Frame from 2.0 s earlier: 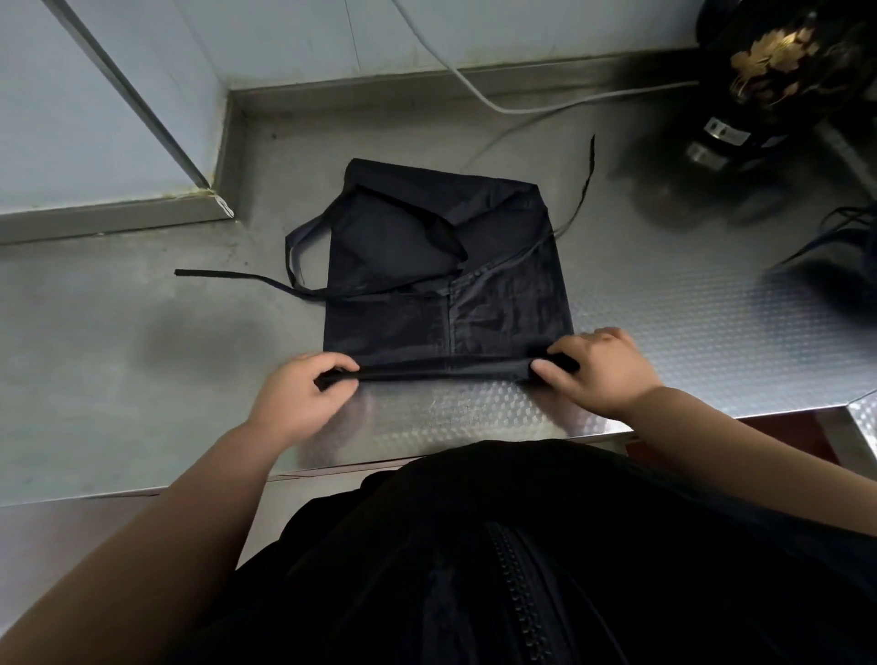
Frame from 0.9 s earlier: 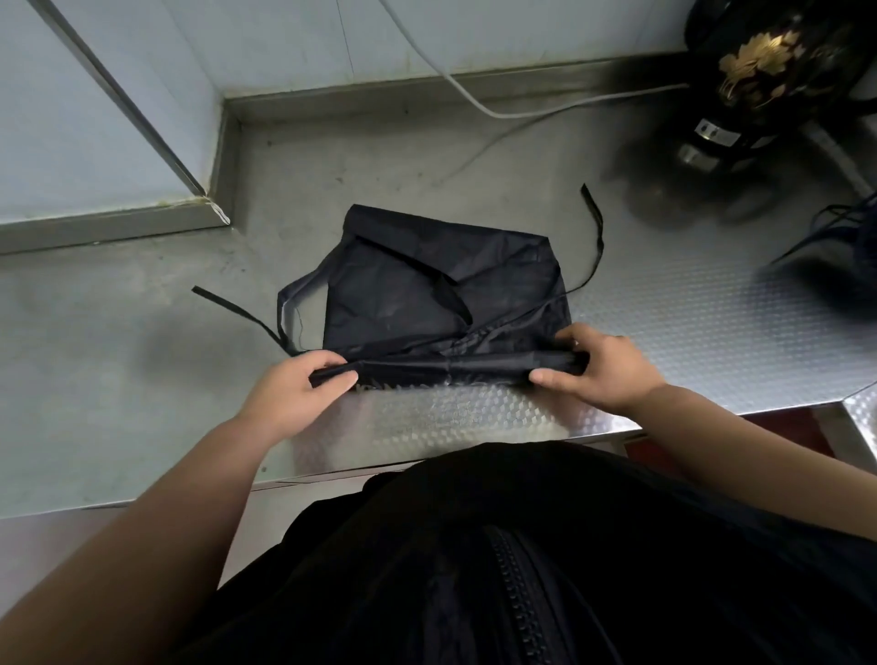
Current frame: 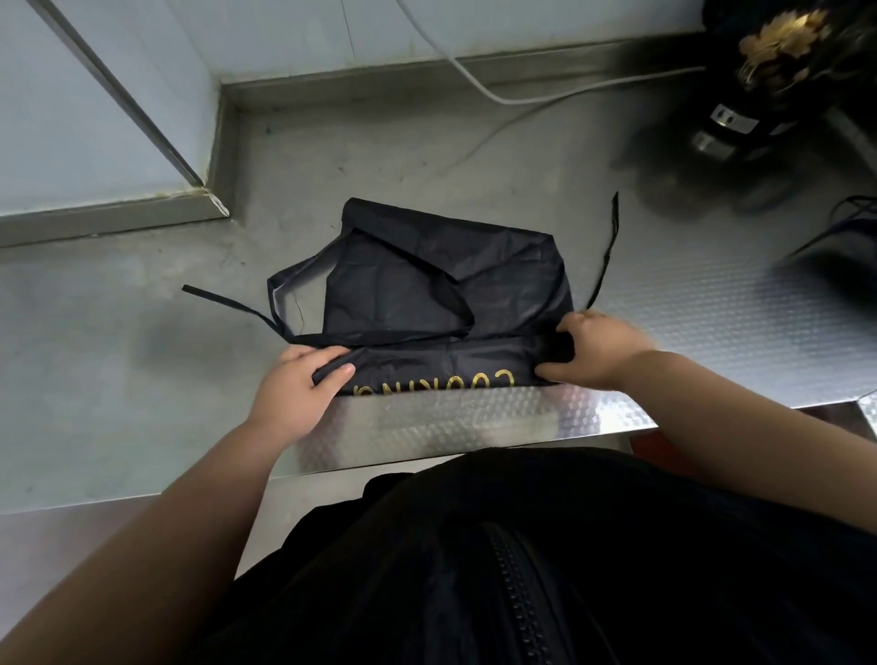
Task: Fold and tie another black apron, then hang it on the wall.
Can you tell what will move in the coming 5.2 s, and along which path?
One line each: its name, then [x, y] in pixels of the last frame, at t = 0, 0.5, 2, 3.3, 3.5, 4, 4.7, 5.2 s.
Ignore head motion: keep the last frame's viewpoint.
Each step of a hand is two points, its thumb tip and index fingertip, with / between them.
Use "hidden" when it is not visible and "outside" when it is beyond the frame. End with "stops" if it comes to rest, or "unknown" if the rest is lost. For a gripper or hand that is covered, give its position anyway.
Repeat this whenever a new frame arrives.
black apron with yellow print: [445, 304] [449, 307] [441, 330] [458, 312] [457, 307] [468, 315] [473, 311] [474, 333]
left hand: [346, 364]/[345, 347] [346, 352]/[330, 380] [360, 401]/[373, 399] [429, 446]/[405, 375] [400, 396]/[401, 382] [432, 409]/[422, 362] [421, 345]/[434, 304] [431, 375]/[442, 345]
right hand: [535, 366]/[556, 324] [555, 347]/[594, 370] [461, 343]/[477, 351] [488, 418]/[485, 366] [495, 382]/[505, 368] [492, 404]/[510, 346] [517, 352]/[510, 310] [500, 408]/[502, 340]

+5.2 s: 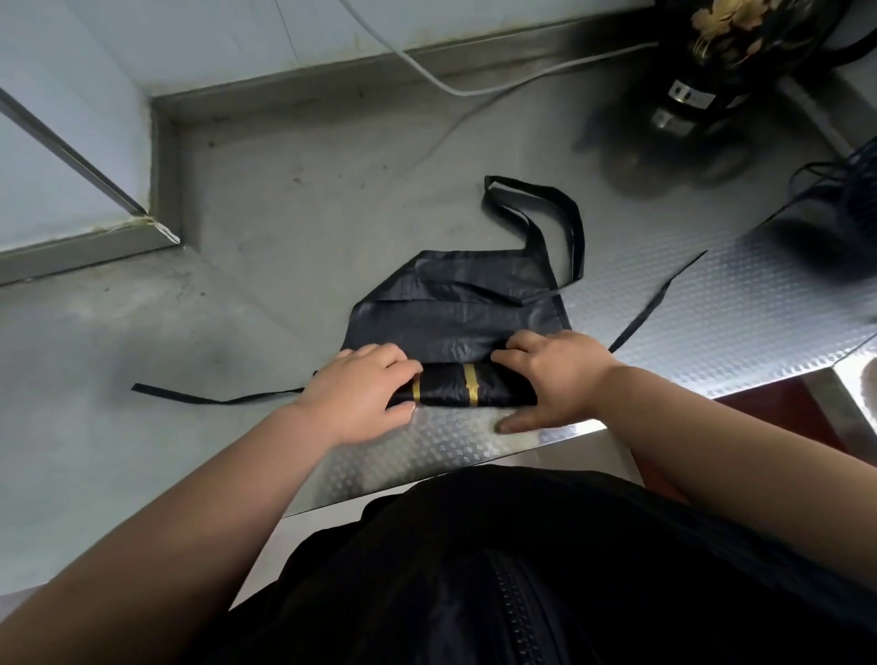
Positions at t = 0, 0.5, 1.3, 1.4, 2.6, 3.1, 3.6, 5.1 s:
black apron with yellow print: [459, 343] [457, 348] [445, 375] [447, 379] [444, 367] [435, 368] [452, 372] [457, 374]
left hand: [420, 392]/[427, 357] [437, 403]/[420, 340] [405, 374]/[411, 364] [414, 401]/[418, 389] [399, 361]/[379, 349] [365, 348]/[334, 383] [381, 379]/[385, 343] [448, 386]/[393, 316]
right hand: [494, 418]/[488, 346] [506, 358]/[491, 319] [489, 388]/[469, 359] [491, 390]/[477, 375] [499, 346]/[512, 330] [504, 377]/[473, 342] [500, 375]/[476, 338] [485, 387]/[477, 327]

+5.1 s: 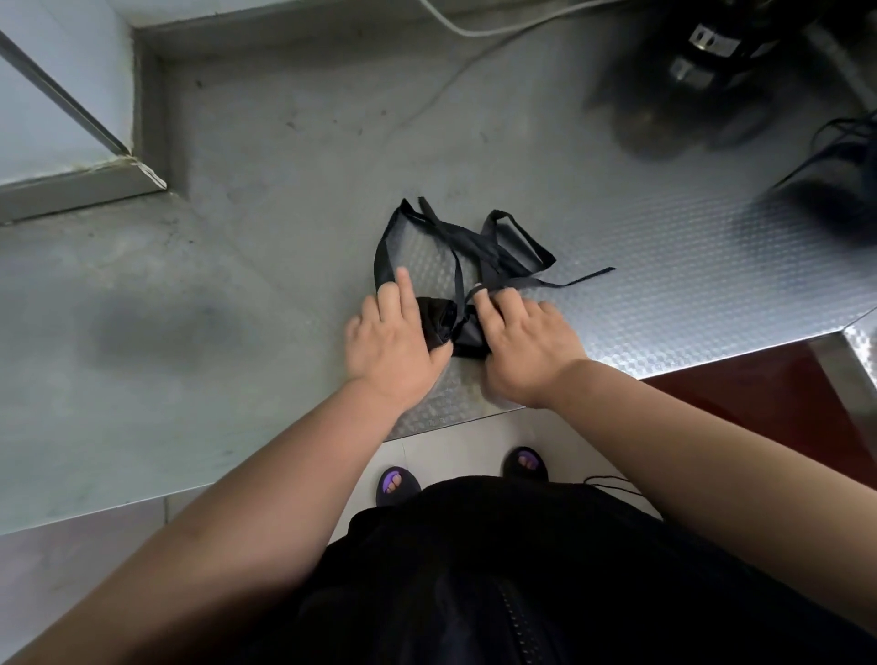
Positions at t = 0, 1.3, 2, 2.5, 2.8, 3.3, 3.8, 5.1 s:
black apron with yellow print: [455, 329] [435, 339] [422, 342] [444, 339] [447, 341] [444, 349] [442, 356] [441, 292]
left hand: [446, 342]/[390, 267] [433, 297]/[438, 316] [437, 296]/[440, 316] [434, 313]/[444, 305] [412, 307]/[423, 308] [383, 335]/[365, 325] [392, 379]/[396, 348] [427, 289]/[381, 278]
right hand: [484, 341]/[478, 281] [439, 306]/[442, 330] [417, 319]/[445, 332] [459, 308]/[451, 277] [489, 310]/[492, 299] [506, 335]/[517, 332] [482, 398]/[491, 357] [454, 286]/[456, 295]

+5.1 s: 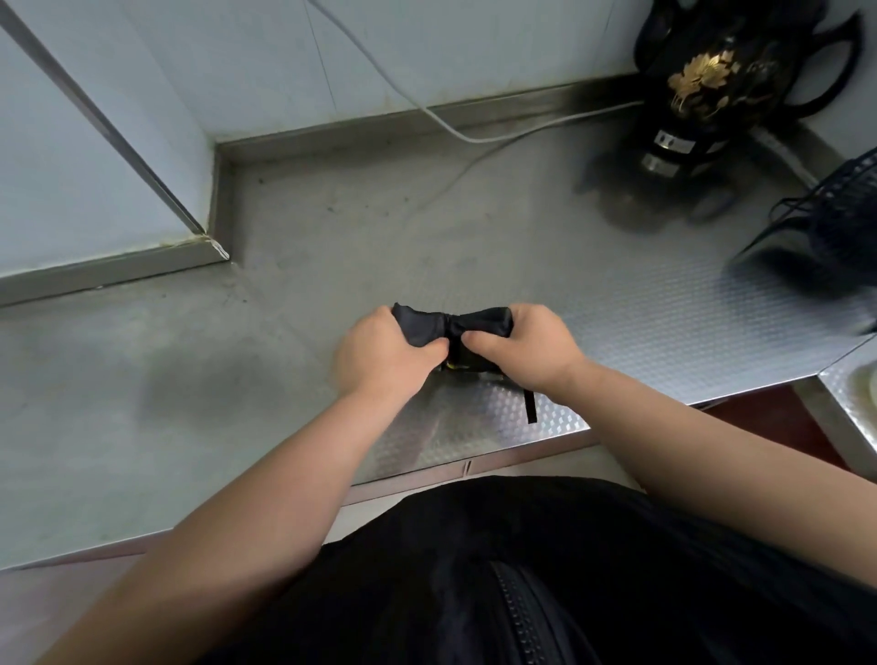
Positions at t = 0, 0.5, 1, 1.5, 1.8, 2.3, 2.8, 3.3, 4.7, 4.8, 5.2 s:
black apron with yellow print: [454, 337] [456, 356] [445, 370] [441, 380] [439, 384] [434, 371] [425, 380] [432, 375] stops
left hand: [442, 335]/[403, 327] [432, 350]/[414, 369] [416, 369]/[429, 362] [425, 363]/[441, 365] [432, 367]/[440, 359] [420, 352]/[440, 346] [422, 350]/[428, 323] [422, 348]/[424, 345] [417, 347]/[420, 347] [416, 345]/[418, 344] [395, 357]/[402, 358]
right hand: [464, 331]/[466, 339] [475, 330]/[496, 355] [461, 350]/[460, 370] [449, 350]/[451, 367] [442, 355]/[442, 366] [442, 342]/[443, 355] [432, 351]/[428, 353] [427, 334]/[442, 356] [459, 337]/[445, 331] [458, 339]/[440, 339] [483, 344]/[462, 335]

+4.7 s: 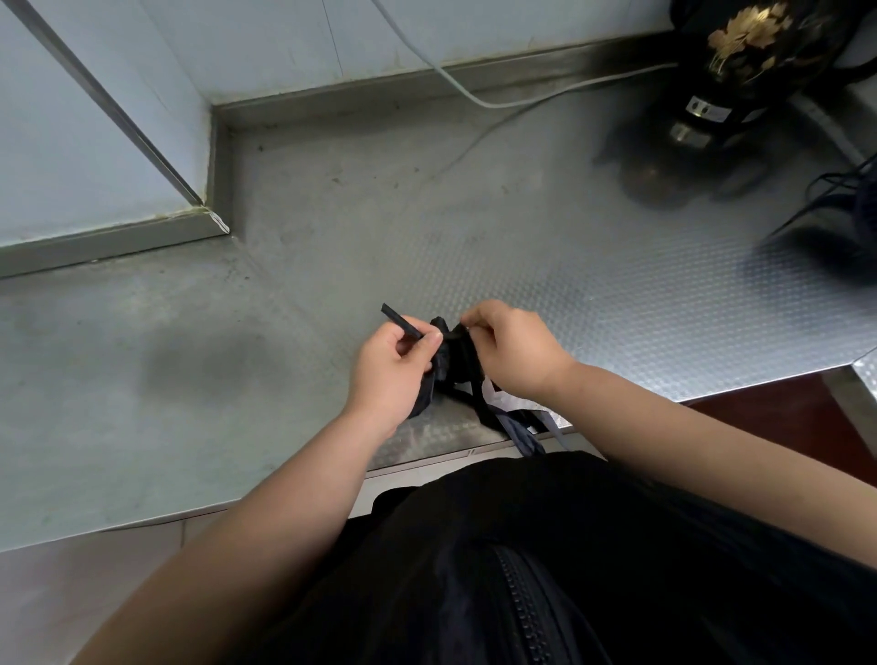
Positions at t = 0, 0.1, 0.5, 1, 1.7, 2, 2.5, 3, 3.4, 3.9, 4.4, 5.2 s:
black apron with yellow print: [452, 359] [452, 359] [449, 359] [452, 368] [441, 371] [439, 375] [448, 369] [442, 373] [438, 376] [440, 376] [430, 370] [350, 191]
left hand: [431, 330]/[434, 331] [429, 329]/[432, 328] [407, 341]/[415, 343] [422, 330]/[430, 335] [426, 322]/[446, 323] [432, 345]/[444, 335] [434, 343]/[429, 328] [425, 344]/[422, 334] [435, 342]/[425, 350] [428, 349]/[420, 353] [444, 386]/[432, 307] [327, 178]/[308, 195]
right hand: [475, 321]/[460, 314] [475, 323]/[456, 323] [499, 328]/[477, 318] [457, 327]/[483, 362] [451, 346]/[442, 338] [443, 333]/[445, 329] [443, 324]/[450, 332] [440, 337]/[441, 347] [439, 339]/[441, 360] [441, 338]/[444, 342] [444, 341]/[443, 344] [515, 111]/[531, 128]

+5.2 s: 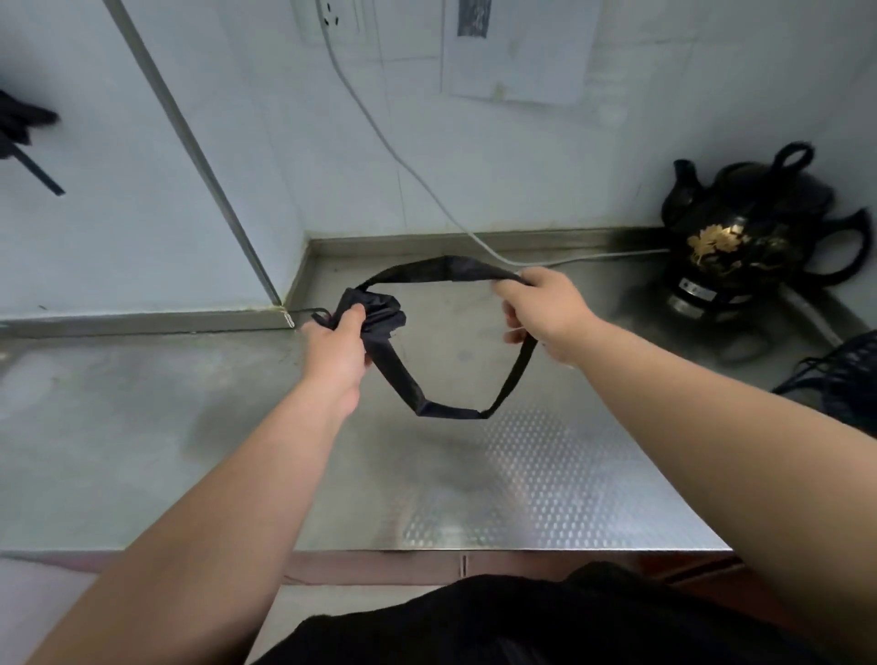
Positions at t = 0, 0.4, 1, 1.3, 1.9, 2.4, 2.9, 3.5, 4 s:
black apron with yellow print: [373, 315] [392, 298] [504, 342] [451, 320] [559, 187] [322, 122] outside outside outside
left hand: [361, 304]/[348, 312] [380, 287]/[374, 298] [437, 151]/[454, 151] [466, 35]/[471, 67] outside outside outside unknown
right hand: [493, 280]/[501, 293] [490, 147]/[511, 158] [512, 73]/[530, 82] [502, 3]/[519, 3] outside outside outside unknown

